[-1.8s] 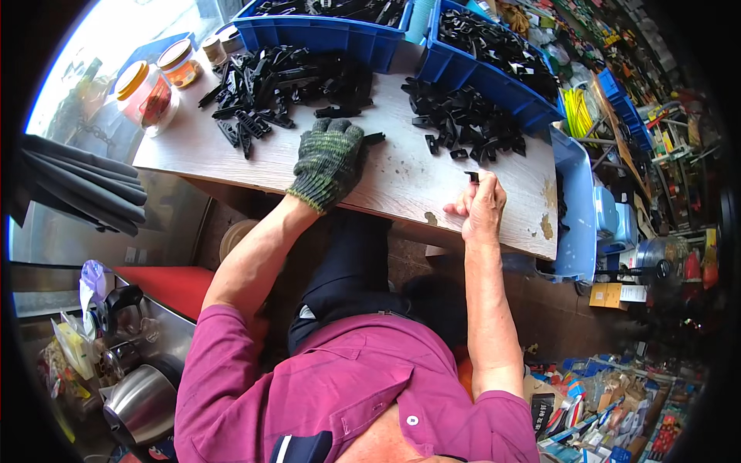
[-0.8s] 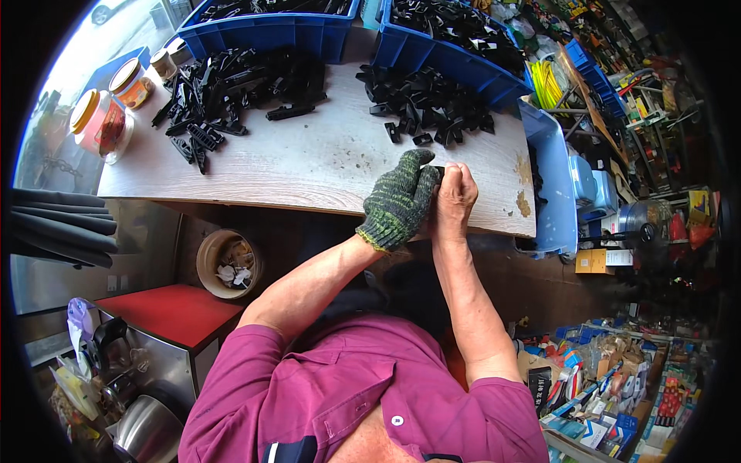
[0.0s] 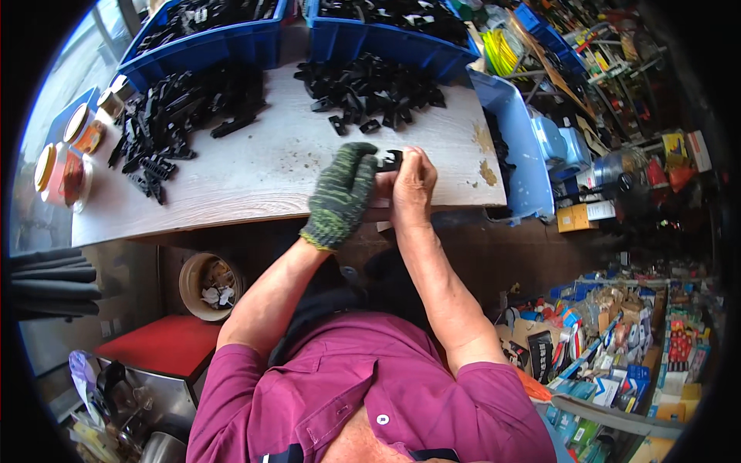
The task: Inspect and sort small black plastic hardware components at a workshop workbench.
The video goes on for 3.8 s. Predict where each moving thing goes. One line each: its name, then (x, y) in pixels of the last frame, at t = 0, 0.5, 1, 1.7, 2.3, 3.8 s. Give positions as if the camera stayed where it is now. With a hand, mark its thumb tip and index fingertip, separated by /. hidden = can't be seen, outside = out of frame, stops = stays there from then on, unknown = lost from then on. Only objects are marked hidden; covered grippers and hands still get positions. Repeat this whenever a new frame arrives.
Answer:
long black plastic clip lever: (233, 125) (233, 125) (233, 125) (233, 125) (233, 125) (368, 172)
small black plastic clip piece: (338, 125) (338, 125) (338, 125) hidden hidden (404, 160)
left hand: (369, 161)/(370, 151) (379, 158)/(380, 142) (386, 156)/(385, 140) (340, 121)/(336, 111) (386, 145)/(381, 120) (354, 174)/(354, 164)
right hand: (409, 144)/(396, 156) (408, 149)/(399, 163) (409, 147)/(407, 167) (503, 151)/(490, 161) (403, 143)/(391, 147) (421, 150)/(401, 166)

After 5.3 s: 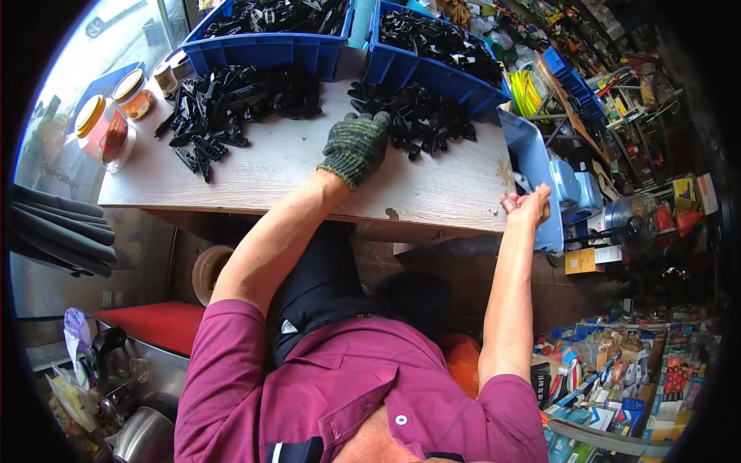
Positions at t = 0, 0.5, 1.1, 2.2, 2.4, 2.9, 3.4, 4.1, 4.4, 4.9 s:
small black plastic clip piece: hidden (397, 155) (405, 160) (412, 168) (411, 166) (412, 173) (420, 176) hidden hidden hidden
long black plastic clip lever: hidden hidden hidden (335, 132) (337, 138) (401, 177) (406, 176) hidden hidden hidden
left hand: (374, 132)/(377, 123) (393, 141)/(391, 145) (398, 152)/(397, 157) (329, 139)/(327, 129) (333, 148)/(328, 146) (387, 177)/(387, 167) (386, 158)/(384, 143) (394, 141)/(390, 125) (417, 170)/(417, 148) (348, 113)/(341, 93)
right hand: (536, 179)/(525, 188) (402, 159)/(401, 156) (408, 159)/(401, 168) (422, 161)/(410, 175) (422, 161)/(409, 172) (421, 167)/(411, 178) (433, 166)/(424, 182) (487, 162)/(471, 167) (420, 161)/(413, 172) (434, 162)/(424, 181)

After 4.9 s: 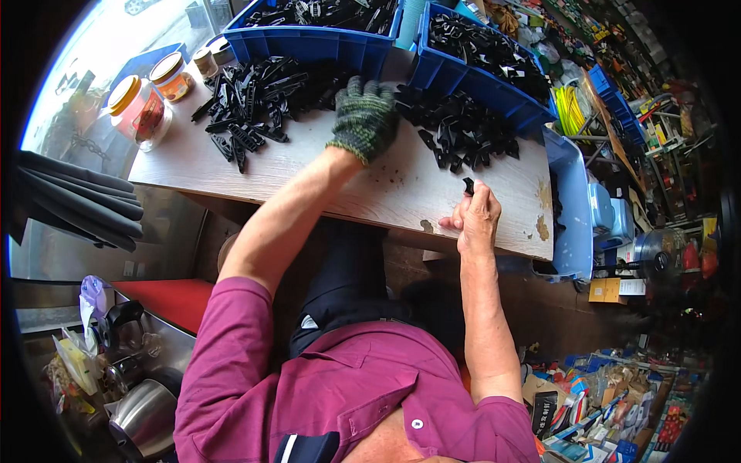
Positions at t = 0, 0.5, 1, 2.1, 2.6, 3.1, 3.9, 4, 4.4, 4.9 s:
small black plastic clip piece: (469, 185) (467, 187) (467, 190) (477, 200) hidden hidden hidden hidden hidden hidden
long black plastic clip lever: hidden (393, 141) (400, 147) (464, 198) hidden hidden hidden hidden hidden hidden
long black plastic clip lever: hidden hidden (365, 117) (365, 117) (365, 117) (365, 117) (378, 118) (387, 129) (388, 128) (462, 200)
small black plastic clip piece: hidden hidden hidden hidden hidden (461, 172) (474, 188) (471, 188) (473, 189) (475, 193)
left hand: (397, 116)/(392, 95) (378, 155)/(399, 136) (389, 157)/(390, 146) (453, 179)/(457, 165) (430, 144)/(429, 140) (458, 176)/(460, 162) (369, 127)/(362, 118) (374, 132)/(375, 121) (382, 139)/(383, 126) (449, 196)/(450, 188)
right hand: (478, 178)/(466, 196) (479, 180)/(469, 197) (479, 183)/(468, 197) (490, 193)/(482, 209) (555, 199)/(547, 204) (465, 180)/(459, 180) (486, 181)/(472, 196) (483, 181)/(471, 197) (485, 183)/(472, 197) (489, 188)/(472, 196)

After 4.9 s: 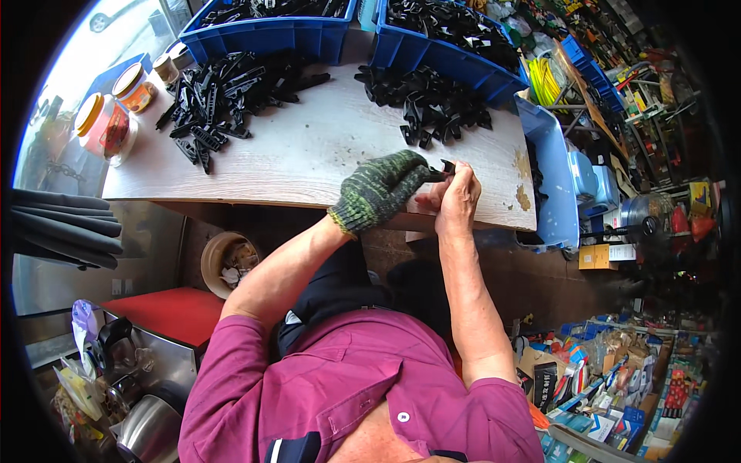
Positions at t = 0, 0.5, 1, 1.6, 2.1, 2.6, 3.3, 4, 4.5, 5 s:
long black plastic clip lever: (434, 176) (440, 177) (482, 165) hidden hidden hidden hidden hidden hidden hidden
small black plastic clip piece: (448, 168) (447, 176) (494, 171) hidden hidden hidden hidden hidden hidden hidden
small black plastic clip piece: hidden hidden hidden (434, 152) (446, 166) (441, 163) (442, 164) (445, 168) (450, 178) hidden
long black plastic clip lever: (311, 81) (311, 81) (311, 81) (311, 81) (311, 81) (332, 96) (365, 124) (434, 171) (444, 180) hidden
left hand: (420, 173)/(421, 165) (435, 164)/(434, 150) (409, 129)/(403, 121) (432, 147)/(431, 125) (409, 137)/(406, 118) (344, 97)/(348, 85) (353, 129)/(356, 124) (420, 162)/(421, 159) (438, 172)/(437, 161) (417, 178)/(416, 162)
right hand: (463, 162)/(446, 172) (459, 167)/(452, 185) (506, 163)/(493, 180) (450, 150)/(440, 163) (456, 154)/(444, 174) (453, 155)/(443, 173) (453, 157)/(442, 174) (455, 162)/(450, 181) (459, 169)/(456, 189) (490, 152)/(492, 159)

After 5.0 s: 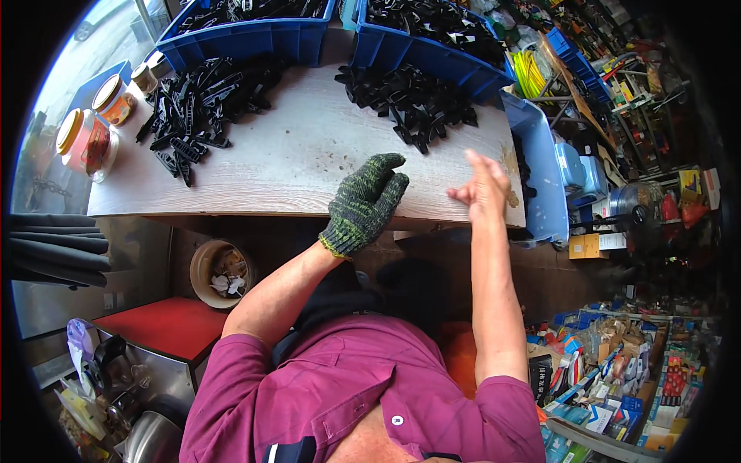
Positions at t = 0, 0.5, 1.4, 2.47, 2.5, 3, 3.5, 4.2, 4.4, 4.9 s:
small black plastic clip piece: hidden (427, 141) (411, 150) (423, 161) (424, 161) (430, 164) (429, 169) (536, 169) hidden hidden
long black plastic clip lever: hidden hidden hidden (338, 105) (345, 107) (419, 171) (423, 172) (527, 162) hidden hidden
long black plastic clip lever: hidden hidden hidden hidden hidden (280, 107) (280, 107) (302, 114) (309, 130) (322, 119)
left hand: (403, 180)/(401, 164) (407, 175)/(404, 152) (404, 140)/(398, 137) (325, 118)/(320, 109) (334, 123)/(328, 117) (406, 171)/(405, 159) (416, 171)/(415, 155) (307, 116)/(296, 100) (312, 125)/(299, 111) (318, 123)/(312, 116)
right hand: (478, 151)/(479, 156) (424, 145)/(431, 153) (414, 153)/(407, 157) (434, 152)/(425, 165) (436, 152)/(427, 166) (445, 154)/(431, 169) (441, 159)/(434, 177) (547, 160)/(535, 170) (502, 147)/(498, 160) (432, 133)/(437, 140)

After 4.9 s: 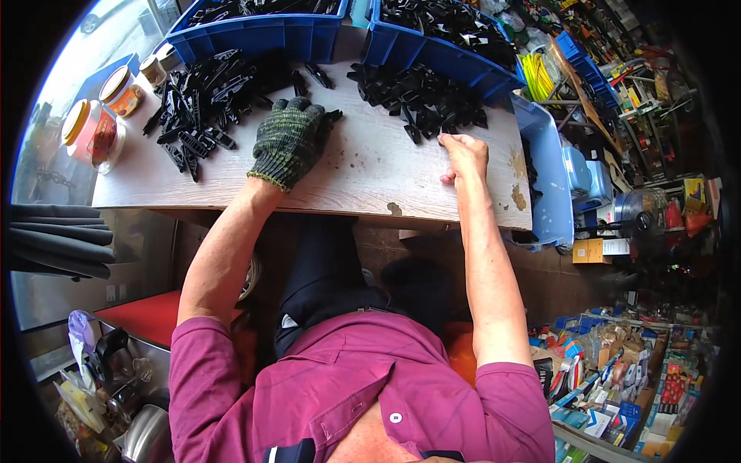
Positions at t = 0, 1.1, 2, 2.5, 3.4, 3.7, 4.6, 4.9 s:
long black plastic clip lever: (330, 117) (319, 123) (428, 173) (441, 174) hidden hidden hidden hidden
small black plastic clip piece: (447, 131) (416, 150) (439, 165) hidden hidden hidden hidden hidden
small black plastic clip piece: hidden hidden hidden hidden (450, 130) (444, 141) (444, 155) (446, 150)
left hand: (326, 121)/(319, 114) (413, 140)/(410, 143) (412, 176)/(412, 164) (432, 175)/(433, 163) (431, 191)/(432, 169) (429, 170)/(431, 146) (438, 153)/(438, 138) (384, 142)/(399, 116)
right hand: (439, 134)/(443, 140) (421, 153)/(416, 154) (454, 154)/(437, 170) (453, 160)/(448, 180) (453, 126)/(455, 135) (454, 139)/(453, 147) (452, 138)/(437, 155) (457, 145)/(441, 166)

